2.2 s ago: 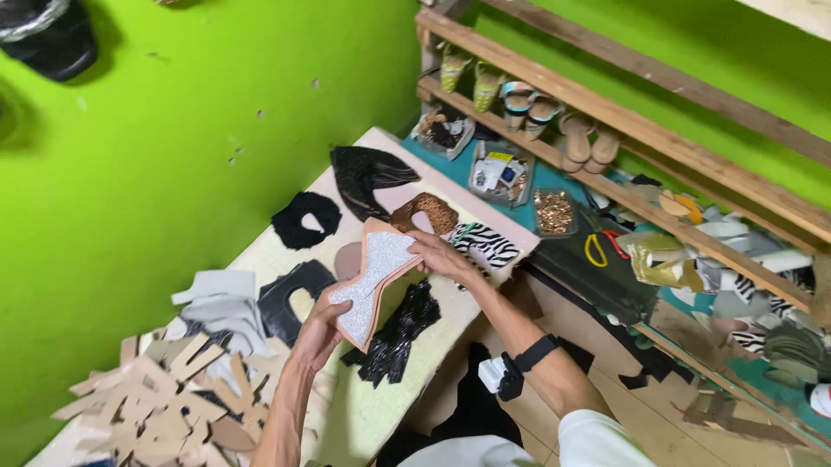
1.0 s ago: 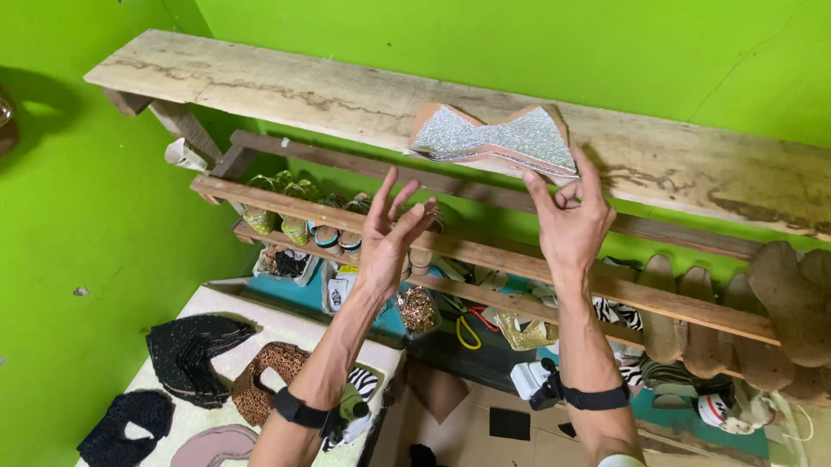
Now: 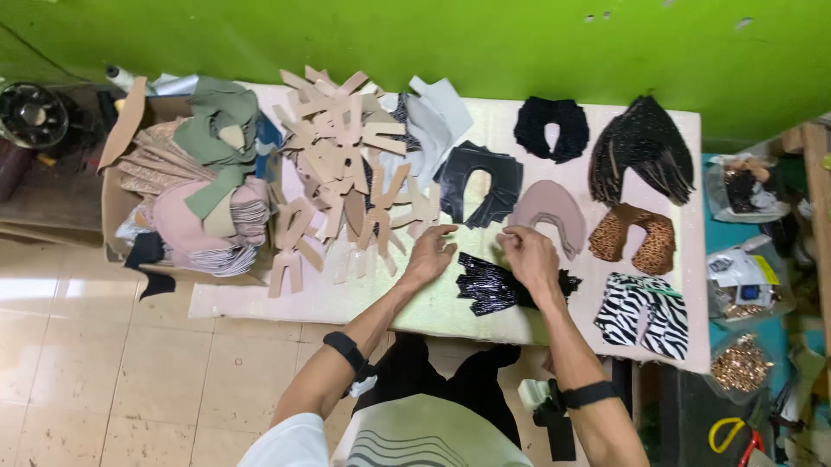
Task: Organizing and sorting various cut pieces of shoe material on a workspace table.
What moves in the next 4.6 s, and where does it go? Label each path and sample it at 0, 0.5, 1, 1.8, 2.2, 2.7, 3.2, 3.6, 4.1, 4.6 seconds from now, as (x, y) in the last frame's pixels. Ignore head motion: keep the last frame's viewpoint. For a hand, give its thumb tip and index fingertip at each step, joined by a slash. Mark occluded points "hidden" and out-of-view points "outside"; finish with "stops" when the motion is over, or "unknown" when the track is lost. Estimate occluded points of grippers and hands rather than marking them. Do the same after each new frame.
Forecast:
black glitter shoe upper piece: hidden hidden hidden hidden hidden (340, 170) (340, 170) (342, 176) (384, 194) (499, 177)
cream glitter forked strap piece: (422, 214) (416, 220) (446, 227) (448, 221) (454, 231) (458, 224) stops
rose-gold glitter forked strap piece: (379, 217) (379, 217) (379, 217) (379, 217) (374, 216) (379, 229) (409, 223) (416, 229) stops
left hand: (454, 247)/(454, 228) (361, 239)/(352, 219) (358, 232)/(346, 215) (364, 236)/(351, 222) (368, 235)/(352, 221) (366, 249)/(367, 251) (338, 209)/(303, 180) (307, 192)/(294, 175) (298, 227)/(296, 219) (381, 210)/(353, 172)
right hand: (501, 237)/(507, 232) (397, 225)/(421, 214) (418, 215)/(444, 194) (442, 223)/(438, 205) (436, 227)/(448, 231) (371, 218)/(386, 213) (394, 202)/(418, 189) (349, 193)/(370, 184) (425, 208)/(421, 198) (517, 182)/(513, 177)

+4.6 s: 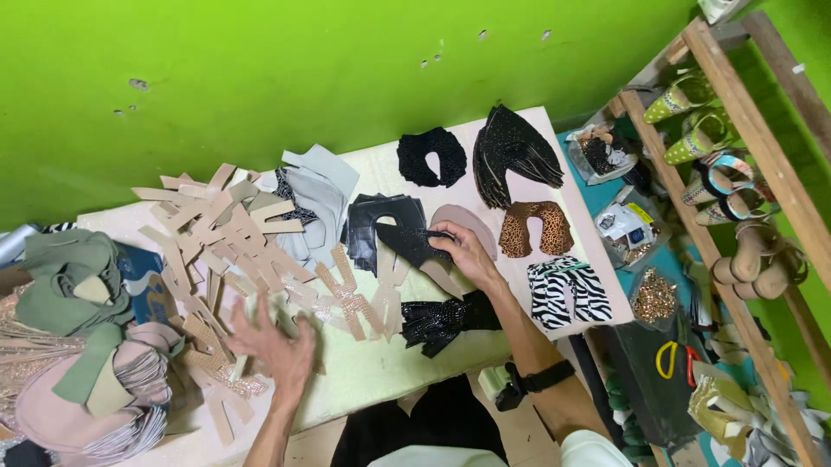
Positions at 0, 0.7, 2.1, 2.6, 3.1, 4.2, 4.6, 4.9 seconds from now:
black glitter shoe upper piece: (413, 246) (552, 165) (509, 140) stops
cream glitter forked strap piece: (387, 288) (387, 288) (391, 283) (370, 280) (370, 280) (370, 280) hidden hidden
cream glitter forked strap piece: (259, 337) (263, 334) (263, 334) (263, 334) (263, 334) (291, 327) (379, 286) (376, 280)
left hand: (306, 319)/(259, 295) (527, 175)/(513, 157) (352, 278)/(332, 262) (250, 358)/(240, 343) (321, 369)/(305, 353) (277, 325)/(287, 322) (333, 314)/(332, 305) (337, 330)/(328, 317)
right hand: (432, 242)/(426, 236) (576, 166)/(566, 164) (393, 250)/(397, 245) (322, 326)/(336, 292) (307, 324)/(318, 315) (295, 330)/(301, 327) (381, 283)/(390, 283) (378, 287)/(398, 278)

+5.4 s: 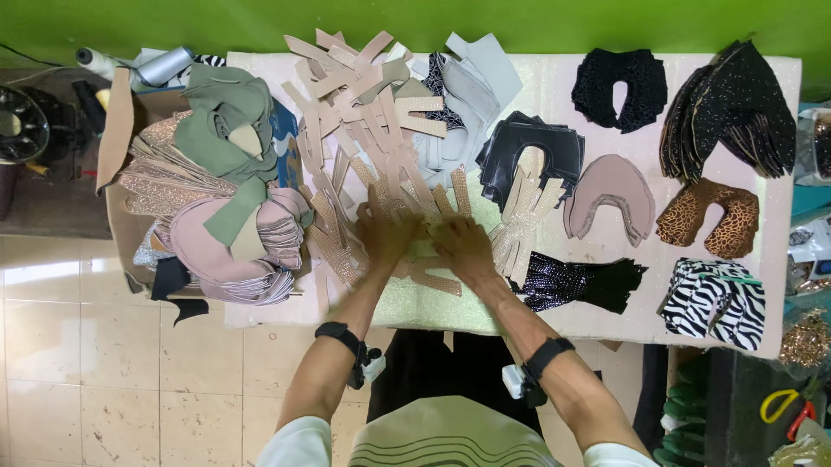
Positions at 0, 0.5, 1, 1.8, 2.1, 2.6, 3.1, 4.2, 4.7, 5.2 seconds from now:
rose-gold glitter forked strap piece: (456, 215) (456, 215) (451, 225) (443, 240) (448, 244) (418, 272) (425, 289) (452, 249) hidden hidden
beige forked strap piece: hidden (415, 222) (448, 223) (495, 230) stops
rose-gold forked strap piece with tan backing: hidden hidden hidden hidden hidden (346, 243) (348, 243) (389, 281) (434, 269) (456, 269)
left hand: (416, 214)/(369, 187) (392, 213)/(361, 190) (379, 207)/(373, 201) (410, 266)/(410, 251) (378, 268)/(376, 254) (366, 273)/(333, 259) (370, 263)/(338, 245) (389, 305)/(391, 283) (371, 273)/(381, 261) (363, 251)/(364, 242)
right hand: (439, 244)/(443, 228) (428, 240)/(432, 238) (476, 246)/(472, 234) (442, 247)/(449, 253) (440, 259)/(463, 241) (427, 290)/(433, 271) (434, 301)/(430, 288) (399, 291)/(412, 297) (448, 275)/(451, 266) (468, 268)/(464, 266)

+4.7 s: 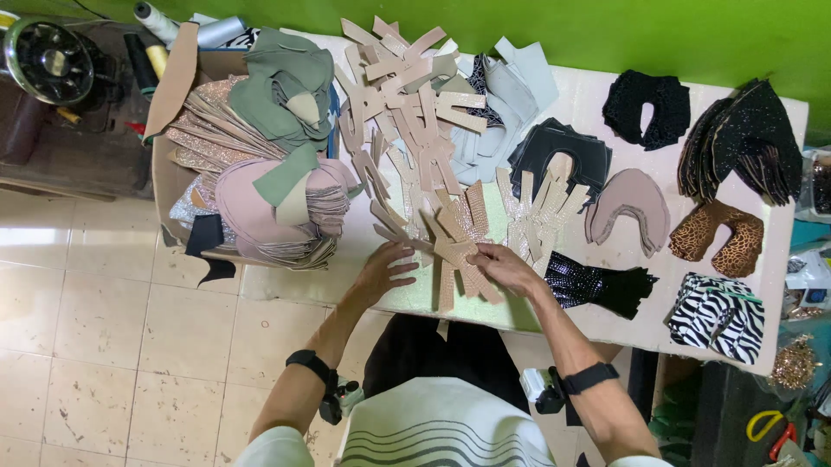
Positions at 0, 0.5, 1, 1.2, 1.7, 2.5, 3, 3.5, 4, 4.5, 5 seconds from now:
black patterned piece with pale grey backing: hidden hidden hidden hidden hidden hidden hidden hidden (466, 160) (466, 160) (505, 132)
rose-gold forked strap piece with tan backing: (454, 253) (476, 255) (476, 242) (474, 242) (474, 242) hidden hidden hidden hidden hidden hidden
rose-gold forked strap piece with tan backing: (395, 231) (393, 223) (410, 243) (406, 245) (412, 252) (444, 247) (477, 237) stops
bunch of beige forked strap pieces: hidden hidden hidden hidden hidden (416, 194) (416, 194) (416, 211) (383, 243) (377, 248) (392, 240)
left hand: (396, 250)/(402, 242) (390, 228)/(390, 220) (402, 252)/(405, 247) (397, 249)/(403, 247) (397, 266)/(410, 243) (409, 272)/(435, 250) (422, 220)/(397, 206) (417, 225)/(416, 217) (378, 270)/(384, 256) (373, 272)/(382, 258) (393, 265)/(391, 246)
right hand: (470, 259)/(471, 252) (489, 255)/(482, 254) (495, 251)/(495, 245) (503, 241)/(491, 242) (490, 251)/(496, 243) (450, 253)/(447, 252) (487, 235)/(497, 217) (462, 243)/(459, 236) (435, 241)/(448, 212) (433, 216)/(439, 205) (535, 148)/(527, 150)

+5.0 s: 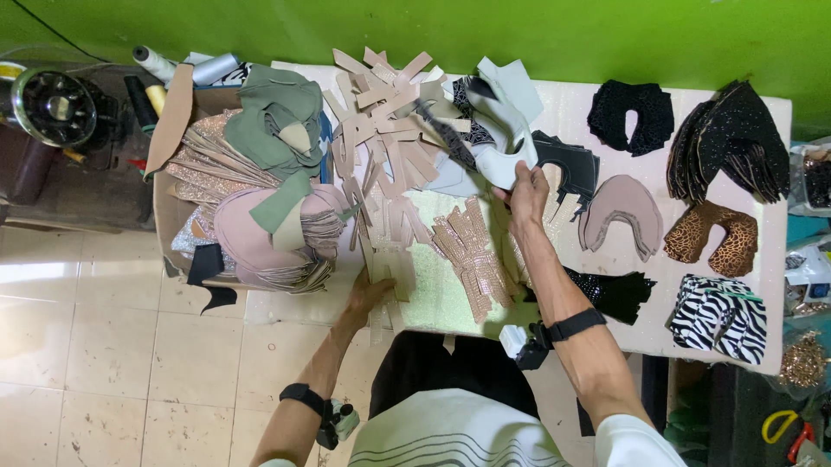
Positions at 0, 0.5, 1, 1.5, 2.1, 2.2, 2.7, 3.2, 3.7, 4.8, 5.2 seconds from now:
black patterned piece with pale grey backing: (493, 149) (595, 93) (521, 131) stops
bunch of beige forked strap pieces: (387, 259) (408, 270) (418, 282) (424, 277) (438, 286) (440, 299) (421, 267) (448, 257) (433, 257) (439, 232) (468, 234)
cream glitter forked strap piece: hidden hidden hidden (431, 281) (522, 223) (520, 227) (514, 220) (528, 221) stops
left hand: (391, 283)/(389, 263) (409, 288)/(412, 272) (422, 301)/(424, 276) (416, 300)/(432, 287) (430, 294)/(438, 290) (430, 310)/(440, 300) (419, 277)/(421, 265) (446, 270)/(448, 256) (436, 254)/(439, 250) (441, 247)/(441, 224) (463, 249)/(464, 221)
right hand: (523, 163)/(516, 165) (615, 113)/(600, 105) (445, 247)/(451, 261) (429, 287)/(439, 277) (515, 247)/(518, 241) (516, 244)/(523, 234) (498, 236)/(536, 207) (456, 262)/(470, 241) (478, 240)/(481, 234) (503, 230)/(515, 215) (491, 239)/(501, 230)

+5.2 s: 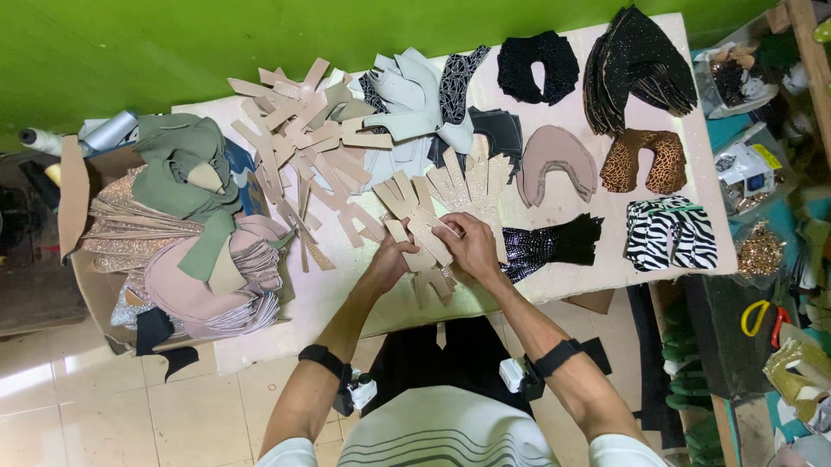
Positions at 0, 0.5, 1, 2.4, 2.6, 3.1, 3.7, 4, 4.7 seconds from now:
bunch of beige forked strap pieces: (415, 231) (429, 240) (404, 241) (417, 300) (412, 293) (429, 245) hidden hidden hidden
bunch of beige glitter strap pieces: (299, 223) (299, 223) (299, 223) (299, 223) (299, 223) (305, 211) (367, 250) (375, 265) (370, 267)
tan forked strap piece: hidden hidden hidden hidden hidden hidden hidden (386, 264) (423, 239)
left hand: (415, 247)/(411, 219) (425, 251)/(419, 219) (380, 229)/(365, 215) (421, 290)/(436, 265) (419, 278)/(410, 244) (328, 223)/(271, 209) (357, 252)/(358, 238) (358, 268)/(361, 254) (366, 264)/(357, 258)
right hand: (434, 230)/(443, 219) (465, 229)/(481, 212) (444, 261)/(441, 253) (437, 303)/(428, 296) (440, 283)/(435, 282) (448, 255)/(450, 241) (406, 240)/(405, 243) (400, 296)/(399, 261) (448, 247)/(440, 244)

